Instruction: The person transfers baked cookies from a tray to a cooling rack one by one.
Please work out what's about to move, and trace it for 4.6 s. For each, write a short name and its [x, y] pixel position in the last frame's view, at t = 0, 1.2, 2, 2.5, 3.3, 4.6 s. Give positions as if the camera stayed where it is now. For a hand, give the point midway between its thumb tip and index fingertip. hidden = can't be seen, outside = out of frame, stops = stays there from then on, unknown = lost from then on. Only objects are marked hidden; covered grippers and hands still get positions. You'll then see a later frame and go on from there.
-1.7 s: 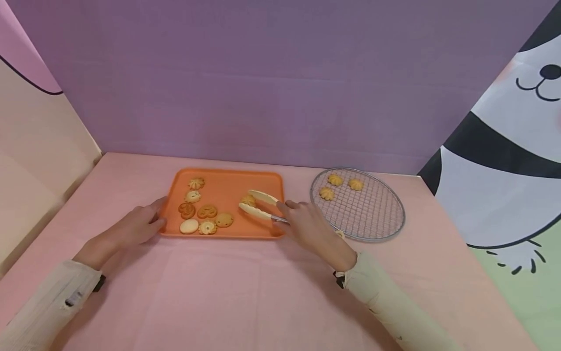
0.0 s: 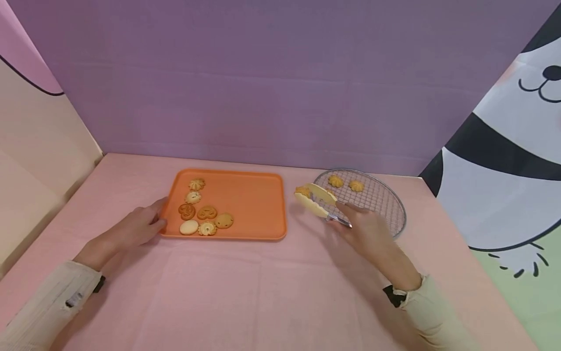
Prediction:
cream-tipped metal tongs: [327, 208] [370, 206] [372, 208] [367, 198] [355, 198] [302, 215]
golden swirl cookie: [303, 192] [349, 193] [349, 198] stops
right hand: [340, 212] [381, 213] [383, 214] [376, 201] [365, 204] [315, 217]

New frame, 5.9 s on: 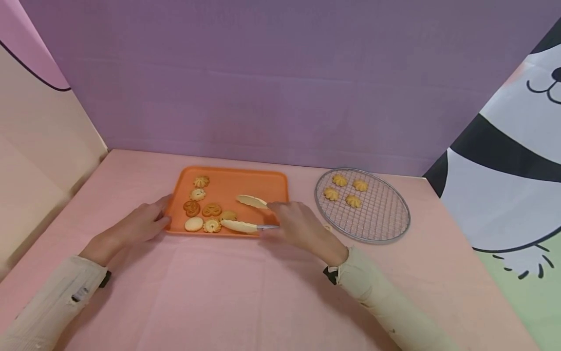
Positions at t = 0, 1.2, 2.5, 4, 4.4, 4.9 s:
cream-tipped metal tongs: [261, 217] [257, 219] [290, 217] [354, 202] [375, 198] [390, 197]
round golden-brown cookie: [228, 216] [228, 215] [260, 207] [331, 185] [354, 181] [372, 181]
right hand: [276, 222] [270, 222] [303, 220] [365, 204] [384, 201] [400, 202]

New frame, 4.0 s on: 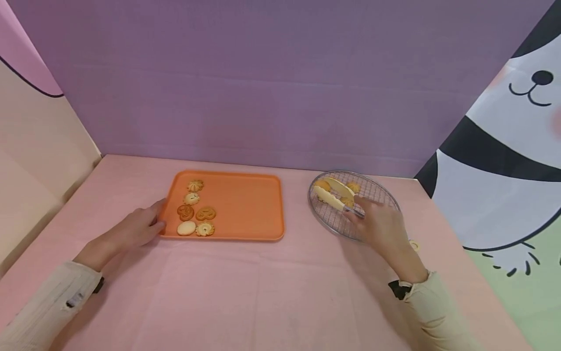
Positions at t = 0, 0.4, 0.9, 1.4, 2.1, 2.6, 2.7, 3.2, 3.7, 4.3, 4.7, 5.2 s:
cream-tipped metal tongs: [346, 203] [366, 199] [381, 198] [393, 200] [394, 206] [393, 206] [393, 205] [389, 202] [375, 198] [357, 197] [339, 201] [308, 206]
round golden-brown cookie: [323, 186] [345, 182] [363, 182] [375, 185] [375, 192] stops
right hand: [357, 205] [376, 202] [391, 203] [402, 204] [403, 209] [402, 210] [402, 210] [396, 207] [381, 206] [365, 201] [349, 206] [319, 210]

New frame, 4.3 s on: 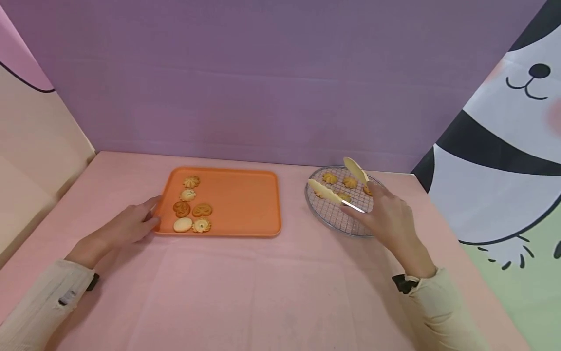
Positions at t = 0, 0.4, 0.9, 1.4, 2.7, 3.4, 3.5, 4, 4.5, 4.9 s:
cream-tipped metal tongs: [354, 193] [336, 196] [305, 202] [279, 203] [234, 216] [241, 217] stops
pale flower-shaped cookie with dark specks: [202, 225] [202, 225] [202, 225] [202, 225] [202, 225] [202, 225] [202, 225] [202, 225] [218, 209] [221, 209]
right hand: [362, 197] [346, 201] [316, 206] [290, 204] [243, 213] [256, 220] [258, 220] [256, 223] [257, 226] [262, 228]

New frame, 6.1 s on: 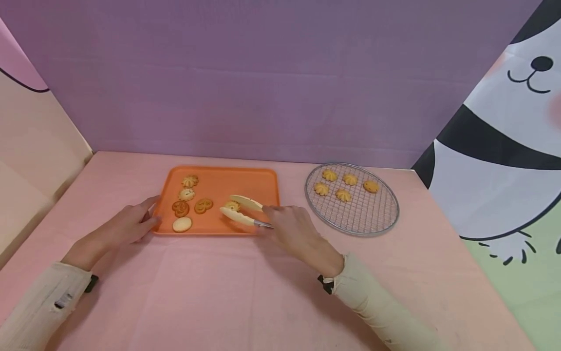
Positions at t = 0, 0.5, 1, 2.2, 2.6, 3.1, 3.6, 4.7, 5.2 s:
cream-tipped metal tongs: [258, 216] [272, 217] [284, 217] [333, 213] [353, 214] [375, 213] [387, 214] stops
pale flower-shaped cookie with dark specks: [231, 207] [244, 206] [255, 207] [305, 198] [328, 198] [351, 196] [362, 197] [366, 201] [365, 202]
right hand: [275, 224] [287, 224] [298, 225] [343, 218] [363, 218] [384, 217] [396, 219] stops

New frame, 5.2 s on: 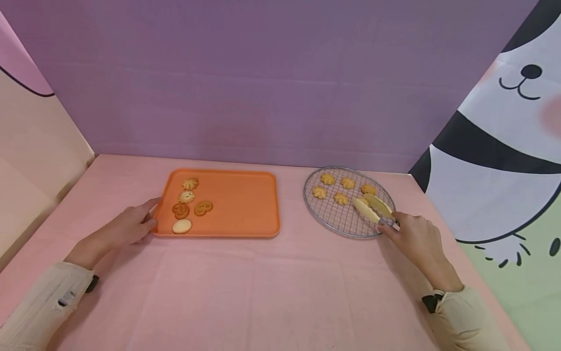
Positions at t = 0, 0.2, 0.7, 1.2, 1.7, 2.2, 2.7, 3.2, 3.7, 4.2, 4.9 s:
cream-tipped metal tongs: [385, 217] [385, 217] [383, 217] [372, 212] [355, 215] [333, 216] [301, 219] [274, 219] [260, 213] [250, 208] [249, 216]
right hand: [393, 222] [394, 222] [390, 220] [378, 217] [365, 218] [343, 219] [312, 221] [285, 221] [270, 214] [261, 210] [262, 218]

